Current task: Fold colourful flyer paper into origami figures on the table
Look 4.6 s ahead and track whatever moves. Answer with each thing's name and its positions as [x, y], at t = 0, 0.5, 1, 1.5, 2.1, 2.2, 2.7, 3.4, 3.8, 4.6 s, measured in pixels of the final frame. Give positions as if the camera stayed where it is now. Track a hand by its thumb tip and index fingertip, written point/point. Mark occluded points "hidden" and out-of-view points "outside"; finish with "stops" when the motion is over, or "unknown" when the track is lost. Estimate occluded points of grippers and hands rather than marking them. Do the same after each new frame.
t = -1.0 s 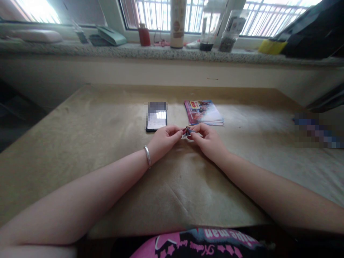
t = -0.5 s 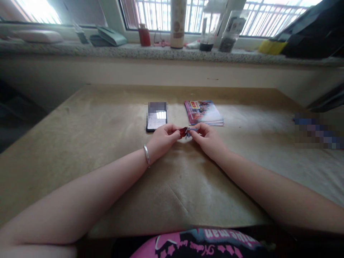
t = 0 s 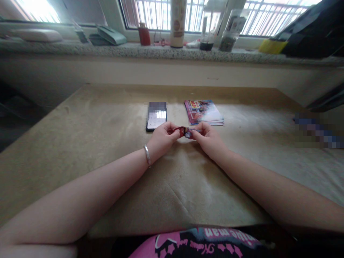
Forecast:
left hand: [183, 132]/[179, 132] [185, 133]/[180, 134] [188, 134]/[184, 134] [187, 133]/[184, 136] [186, 131]/[183, 136] [186, 130]/[184, 135] [187, 131]/[183, 135] [188, 133]/[184, 139] [188, 133]/[183, 139] [184, 127]/[181, 135]

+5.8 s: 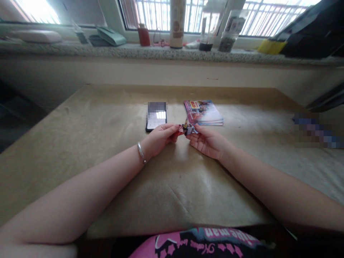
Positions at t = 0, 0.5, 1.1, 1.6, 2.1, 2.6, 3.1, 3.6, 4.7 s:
folded colourful origami figure: [188, 129] [189, 128] [189, 126] [188, 127] [185, 123] [185, 121] [183, 115] [178, 109] [179, 108]
left hand: [182, 126]/[180, 134] [184, 128]/[183, 134] [185, 127]/[185, 134] [181, 126]/[182, 133] [183, 124]/[182, 132] [187, 131]/[184, 138] [186, 137]/[186, 141] [186, 138]/[186, 141] [164, 122]/[159, 106]
right hand: [193, 123]/[189, 127] [195, 123]/[192, 124] [197, 121]/[195, 124] [198, 123]/[194, 125] [193, 129]/[200, 124] [189, 128]/[193, 130] [189, 115]/[190, 118] [183, 106]/[183, 107] [200, 123]/[199, 116]

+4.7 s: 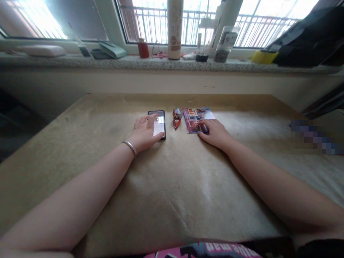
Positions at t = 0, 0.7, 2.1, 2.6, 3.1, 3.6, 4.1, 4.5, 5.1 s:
colourful square flyer sheet: [200, 118] [200, 119] [194, 156] [195, 157] [198, 166] [204, 170] [201, 167] [200, 167] [198, 166]
left hand: [163, 133]/[158, 117] [179, 154]/[181, 148] [179, 158]/[184, 157] [179, 163]/[188, 155] [182, 167]/[194, 166] [182, 166]/[193, 163] [183, 162]/[192, 164] [183, 161]/[190, 158] [184, 161]/[191, 160]
right hand: [199, 133]/[197, 125] [203, 130]/[204, 131] [211, 161]/[205, 165] [216, 160]/[212, 164] [210, 152]/[208, 156] [206, 150]/[202, 152] [201, 148]/[197, 147] [199, 148]/[196, 148] [198, 148]/[195, 148]

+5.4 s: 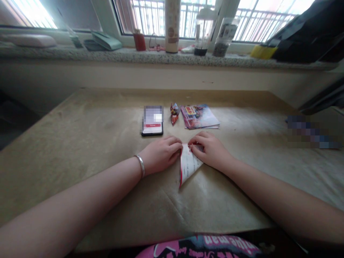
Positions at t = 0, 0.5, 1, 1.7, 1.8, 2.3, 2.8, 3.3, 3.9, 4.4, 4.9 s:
colourful square flyer sheet: [189, 162] [189, 163] [188, 164] [188, 164] [191, 167] [190, 168] [191, 146] [187, 140] [188, 152] [188, 154] [185, 152]
left hand: [181, 153]/[184, 150] [182, 151]/[184, 144] [186, 156]/[182, 145] [183, 154]/[182, 148] [184, 154]/[183, 150] [187, 158]/[183, 149] [182, 142]/[179, 130] [179, 149]/[187, 149] [181, 156]/[187, 144] [179, 151]/[182, 135] [182, 142]/[177, 134]
right hand: [192, 147]/[190, 146] [191, 149]/[188, 146] [187, 154]/[188, 145] [185, 152]/[186, 146] [185, 151]/[185, 147] [189, 150]/[190, 148] [197, 136]/[196, 132] [198, 146]/[196, 146] [207, 159]/[206, 160] [205, 153]/[207, 155] [191, 138]/[191, 139]

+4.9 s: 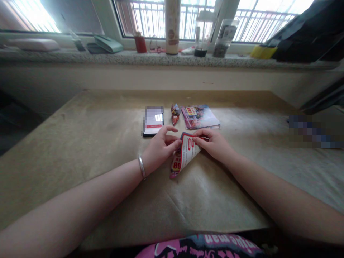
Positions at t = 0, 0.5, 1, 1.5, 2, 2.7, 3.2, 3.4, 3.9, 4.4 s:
colourful square flyer sheet: [186, 152] [187, 164] [178, 149] [178, 152] [185, 161] [181, 145] [177, 148] [180, 150] stops
left hand: [183, 142]/[178, 134] [184, 141]/[182, 142] [165, 129]/[163, 125] [167, 132]/[164, 130] [178, 147]/[181, 131] [168, 138]/[166, 122] [172, 139]/[176, 127] [174, 139]/[179, 131] [185, 143]/[184, 129] [182, 140]/[182, 139]
right hand: [192, 138]/[192, 139] [190, 140]/[192, 139] [200, 141]/[192, 137] [201, 156]/[190, 153] [201, 171]/[189, 152] [204, 161]/[191, 142] [194, 150]/[192, 150] [191, 145]/[189, 145] [186, 143]/[187, 143] [187, 141]/[188, 140]

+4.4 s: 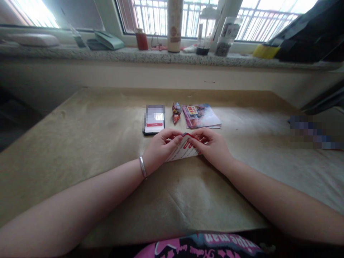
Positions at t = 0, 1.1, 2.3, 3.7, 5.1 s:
colourful square flyer sheet: [183, 149] [185, 152] [187, 150] [184, 151] [190, 142]
left hand: [184, 138]/[184, 138] [186, 140]/[182, 141] [188, 142]/[185, 142] [183, 137]/[179, 141] [185, 153]/[187, 145]
right hand: [189, 140]/[190, 139] [187, 142]/[188, 138] [187, 141]/[190, 142] [182, 136]/[184, 138] [183, 128]/[183, 130]

